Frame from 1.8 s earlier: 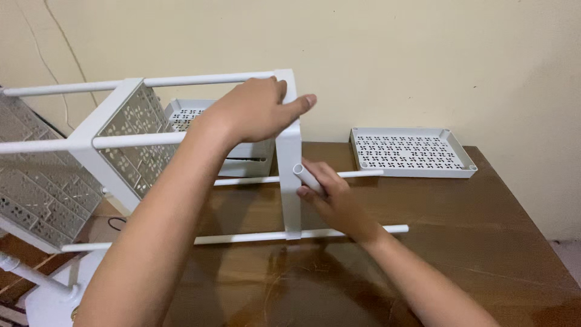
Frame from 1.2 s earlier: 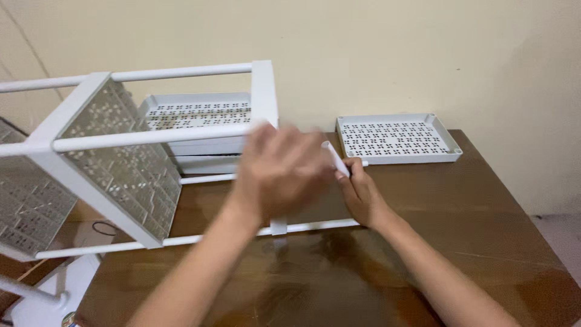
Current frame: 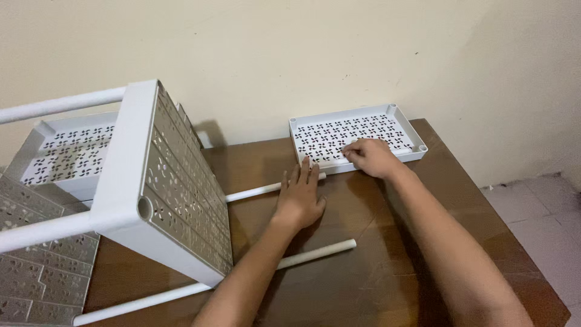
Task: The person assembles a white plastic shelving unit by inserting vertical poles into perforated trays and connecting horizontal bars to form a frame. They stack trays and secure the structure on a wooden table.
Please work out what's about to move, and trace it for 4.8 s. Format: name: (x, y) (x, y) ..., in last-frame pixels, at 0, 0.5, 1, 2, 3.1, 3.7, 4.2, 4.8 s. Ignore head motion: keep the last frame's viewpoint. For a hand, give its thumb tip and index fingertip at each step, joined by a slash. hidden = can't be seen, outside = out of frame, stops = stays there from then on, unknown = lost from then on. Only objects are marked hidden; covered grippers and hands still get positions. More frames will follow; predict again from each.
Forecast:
white plastic shelving unit: (113, 204) (113, 204) (113, 204) (10, 215) (30, 193) stops
white plastic pole: (301, 258) (301, 258) (306, 250) (303, 268) (306, 238) (298, 239) (300, 246) (302, 243)
left hand: (324, 198)/(313, 164) (315, 201)/(313, 173) (251, 265)/(218, 257) (219, 224)/(169, 182) (222, 208)/(172, 172) (217, 209)/(165, 171) (218, 212)/(169, 172) (216, 214)/(166, 173)
right hand: (347, 155)/(343, 152) (340, 175)/(341, 148) (280, 275)/(278, 244) (265, 286)/(259, 263) (262, 255)/(290, 240) (251, 251)/(270, 244) (256, 261)/(261, 241) (263, 261)/(269, 237)

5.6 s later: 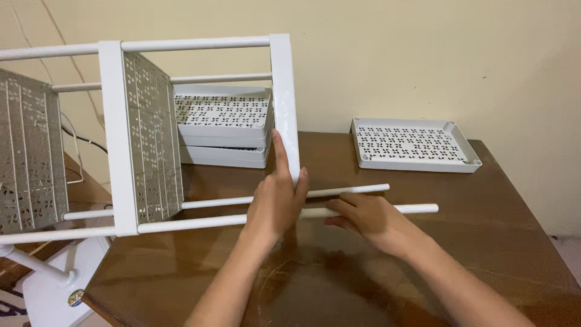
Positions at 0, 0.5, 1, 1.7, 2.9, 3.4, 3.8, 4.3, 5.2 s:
white plastic shelving unit: (147, 141) (152, 141) (168, 135) (178, 159) (171, 148) (172, 140) (174, 138) (167, 145) (152, 130)
white plastic pole: (369, 211) (405, 209) (431, 146) (413, 142) (413, 155) stops
white plastic pole: (343, 191) (343, 191) (343, 191) (343, 191) (368, 189) (376, 207) (376, 207) (375, 212) (400, 206)
left hand: (302, 172)/(266, 135) (307, 178)/(267, 135) (320, 197)/(285, 154) (327, 227)/(305, 205) (329, 219)/(299, 173) (331, 212)/(299, 159) (332, 198)/(301, 148) (331, 237)/(295, 185) (312, 145)/(254, 140)
right hand: (330, 224)/(330, 204) (368, 208)/(363, 194) (395, 153)/(388, 142) (384, 150)/(376, 145) (342, 197)/(339, 173) (338, 209)/(330, 197) (334, 214)/(334, 203) (331, 221)/(328, 203) (340, 219)/(338, 199)

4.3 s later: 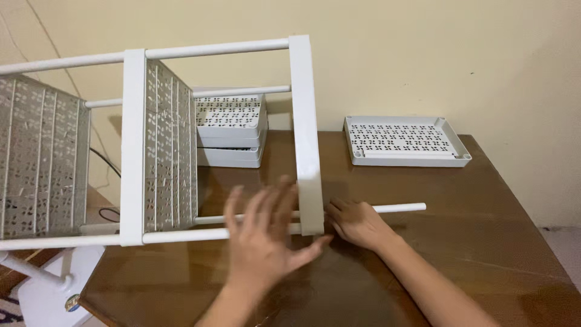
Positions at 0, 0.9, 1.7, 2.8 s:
white plastic shelving unit: (163, 147) (147, 133) (109, 153) (131, 172)
white plastic pole: (372, 210) (390, 208) (422, 225) (442, 215)
left hand: (326, 235)/(289, 184) (305, 145)/(248, 141) (301, 91)/(216, 100) (292, 90)/(227, 97)
right hand: (328, 219)/(325, 202) (335, 217)/(333, 197) (349, 228)/(348, 200) (359, 230)/(365, 200)

